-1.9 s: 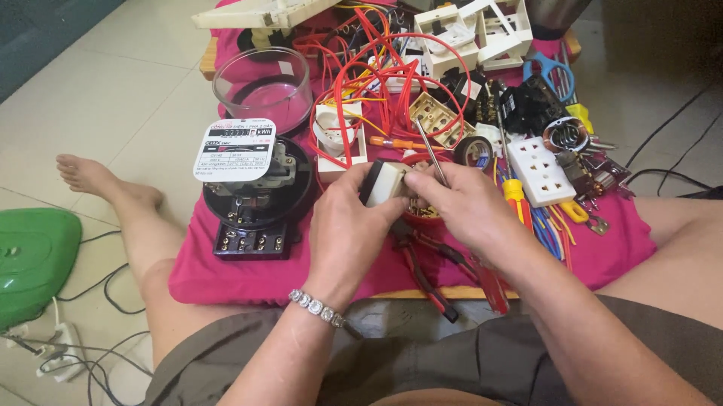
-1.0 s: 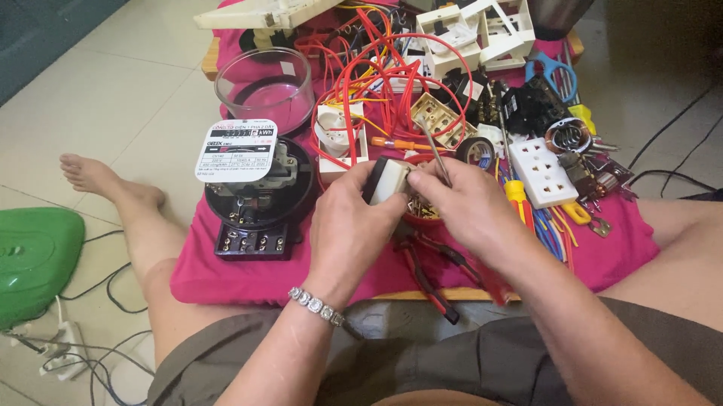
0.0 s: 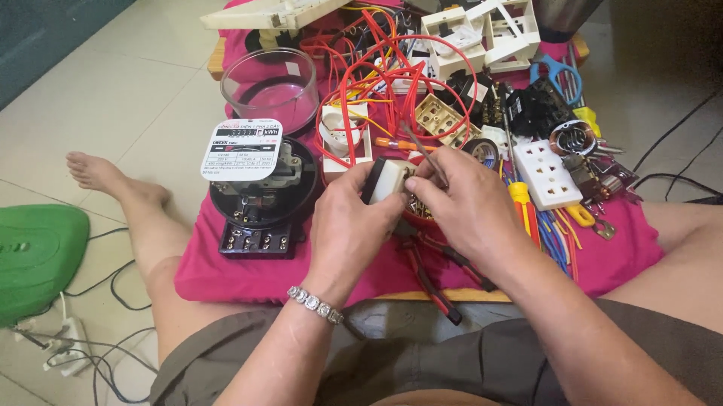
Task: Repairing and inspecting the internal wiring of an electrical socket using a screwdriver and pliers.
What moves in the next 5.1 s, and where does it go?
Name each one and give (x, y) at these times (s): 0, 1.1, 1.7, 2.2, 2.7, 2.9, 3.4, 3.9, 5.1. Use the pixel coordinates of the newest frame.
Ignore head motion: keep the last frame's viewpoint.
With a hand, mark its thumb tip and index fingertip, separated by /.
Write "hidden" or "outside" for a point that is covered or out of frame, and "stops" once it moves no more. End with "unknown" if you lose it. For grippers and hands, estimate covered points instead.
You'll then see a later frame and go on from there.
red-handled long screwdriver: (461, 210) (477, 216) (494, 211) (486, 231) (489, 276) (488, 273) (495, 274) (526, 276) (504, 285)
cream three-outlet socket body: (391, 182) (407, 196) (427, 194) (397, 206) (370, 217) (365, 225) (363, 235) (361, 235) (352, 256)
black socket back plate: (372, 180) (375, 185) hidden hidden (398, 190) stops
left hand: (403, 204)/(385, 171) (375, 167)/(373, 160) (396, 153)/(398, 147) (395, 180)/(402, 166) (366, 189)/(380, 184) (362, 193)/(373, 189) (362, 206)/(371, 198) (362, 209)/(373, 200) (353, 227)/(367, 222)
right hand: (412, 186)/(418, 182) (445, 170)/(439, 177) (473, 165)/(453, 167) (437, 178)/(437, 201) (488, 282)/(463, 254) (498, 282)/(471, 252) (494, 274)/(463, 257) (523, 251)/(475, 267) (507, 285)/(465, 277)

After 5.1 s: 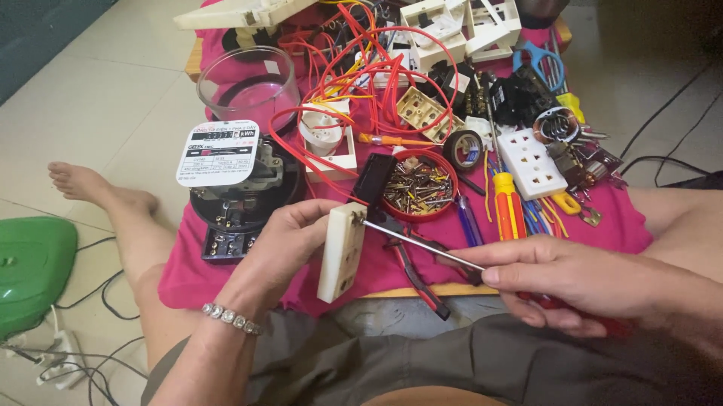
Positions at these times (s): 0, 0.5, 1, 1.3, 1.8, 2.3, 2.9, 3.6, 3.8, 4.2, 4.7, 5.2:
red-handled long screwdriver: (495, 274) (487, 263) (480, 258) (470, 236) (473, 228) (468, 240) (487, 253) (477, 252) (477, 250) (475, 237) (474, 234) (480, 247)
cream three-outlet socket body: (341, 251) (335, 257) (322, 236) (317, 250) (320, 254) (326, 242) (325, 250) (318, 252) (323, 253) (322, 253) (322, 249) (322, 245)
left hand: (341, 223)/(356, 217) (329, 228)/(344, 224) (313, 203)/(326, 195) (308, 216)/(321, 216) (312, 221)/(324, 221) (310, 211)/(328, 204) (319, 221)/(332, 222) (314, 218)/(324, 222) (314, 218)/(328, 222) (321, 218)/(329, 224) (316, 216)/(325, 219) (314, 213)/(325, 213)
right hand: (496, 273)/(457, 267) (494, 276)/(449, 255) (502, 262)/(467, 271) (490, 264)/(460, 229) (492, 250)/(469, 226) (484, 262)/(458, 242) (502, 263)/(468, 257) (488, 270)/(460, 248) (488, 272)/(467, 231) (499, 259)/(471, 234) (500, 256)/(475, 231) (490, 266)/(467, 250)

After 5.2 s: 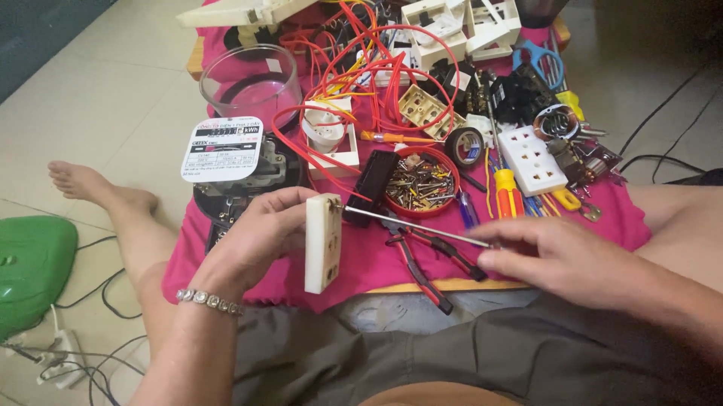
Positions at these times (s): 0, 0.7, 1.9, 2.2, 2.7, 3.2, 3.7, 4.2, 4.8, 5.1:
red-handled long screwdriver: (480, 244) (485, 247) (483, 244) (487, 235) (490, 244) (491, 242) (499, 231) (437, 203) (462, 186) (467, 184)
cream three-outlet socket body: (323, 241) (320, 259) (319, 246) (322, 248) (328, 248) (335, 242) (342, 238) (377, 246) (407, 204) (405, 200)
left hand: (315, 209)/(326, 209) (325, 223)/(336, 228) (317, 206)/(331, 212) (322, 207)/(333, 217) (327, 209)/(341, 215) (331, 204)/(346, 211) (335, 195)/(350, 200) (383, 208)/(390, 208) (416, 214)/(419, 210) (413, 218)/(414, 214)
right hand: (490, 262)/(468, 247) (498, 262)/(473, 249) (496, 249)/(479, 261) (488, 264)/(481, 237) (485, 252)/(481, 254) (474, 249)/(483, 248) (485, 239)/(480, 245) (408, 214)/(410, 223) (430, 198)/(436, 199) (439, 200)/(442, 206)

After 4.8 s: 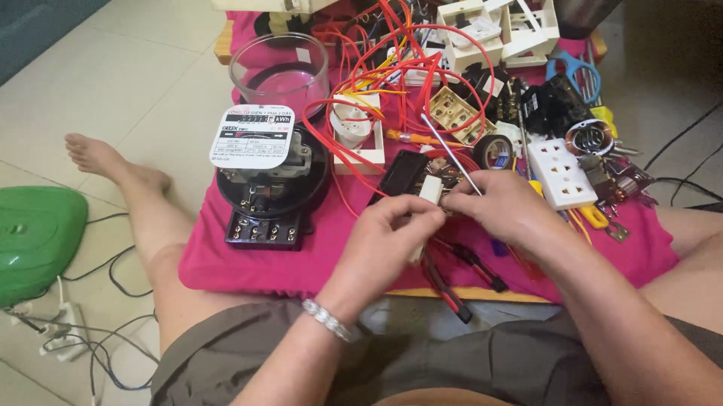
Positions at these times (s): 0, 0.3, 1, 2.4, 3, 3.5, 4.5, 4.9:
red-handled long screwdriver: (482, 197) (488, 196) (464, 205) (511, 190) (448, 174) (464, 168) (445, 160) (439, 159)
cream three-outlet socket body: (426, 212) (424, 208) (413, 211) (481, 189) (500, 205) stops
black socket back plate: (400, 178) (400, 178) (400, 178) (400, 178) (394, 190) (418, 174) (404, 173) (401, 173)
left hand: (437, 223)/(439, 219) (434, 227)/(434, 222) (415, 188)/(418, 187) (388, 168)/(388, 162) (366, 178)/(365, 172) (408, 158)/(409, 154) (399, 162)/(396, 157) (396, 163)/(395, 157)
right hand: (449, 207)/(454, 208) (459, 210)/(460, 216) (415, 216)/(425, 182) (463, 199)/(499, 158) (413, 182)/(423, 163) (424, 183)/(430, 153) (405, 191)/(421, 148) (401, 193)/(410, 159)

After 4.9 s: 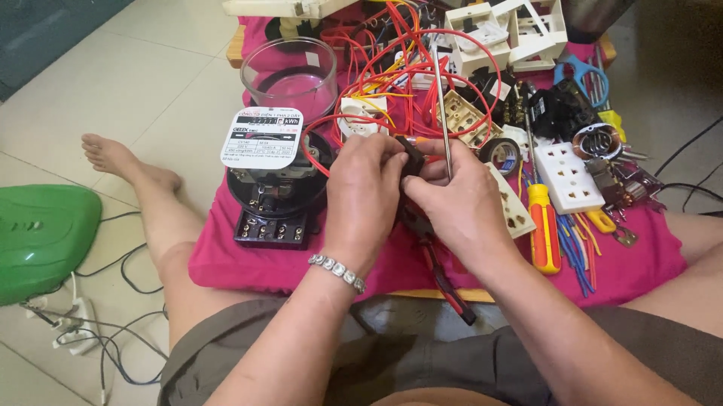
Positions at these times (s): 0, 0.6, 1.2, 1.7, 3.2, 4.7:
red-handled long screwdriver: (447, 156) (455, 173) (442, 160) (438, 158) (451, 173) (462, 179)
black socket back plate: (409, 165) (407, 166) (403, 172) (403, 173) (412, 181) (412, 170)
left hand: (404, 159)/(403, 154) (400, 158)/(398, 153) (395, 163)/(393, 162) (395, 166)/(394, 162) (398, 173)/(402, 162) (398, 161)/(397, 149)
right hand: (408, 189)/(418, 156) (408, 186)/(423, 159) (406, 194)/(416, 166) (407, 196)/(407, 165) (410, 191)/(415, 165) (424, 185)/(428, 160)

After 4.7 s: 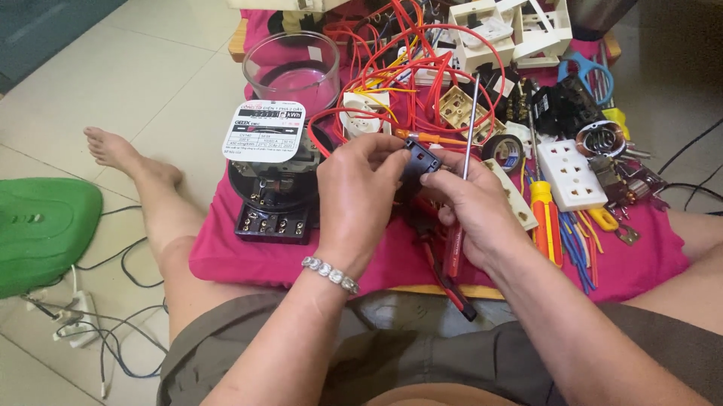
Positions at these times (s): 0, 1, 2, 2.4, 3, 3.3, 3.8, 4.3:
red-handled long screwdriver: (464, 177) (475, 168) (470, 165) (468, 167) (466, 158) (459, 155) (456, 164) (455, 162)
left hand: (400, 158)/(400, 146) (384, 133)/(394, 132) (410, 156)/(411, 152) (412, 162)/(413, 155) (418, 161)/(420, 154) (413, 163)/(413, 157) stops

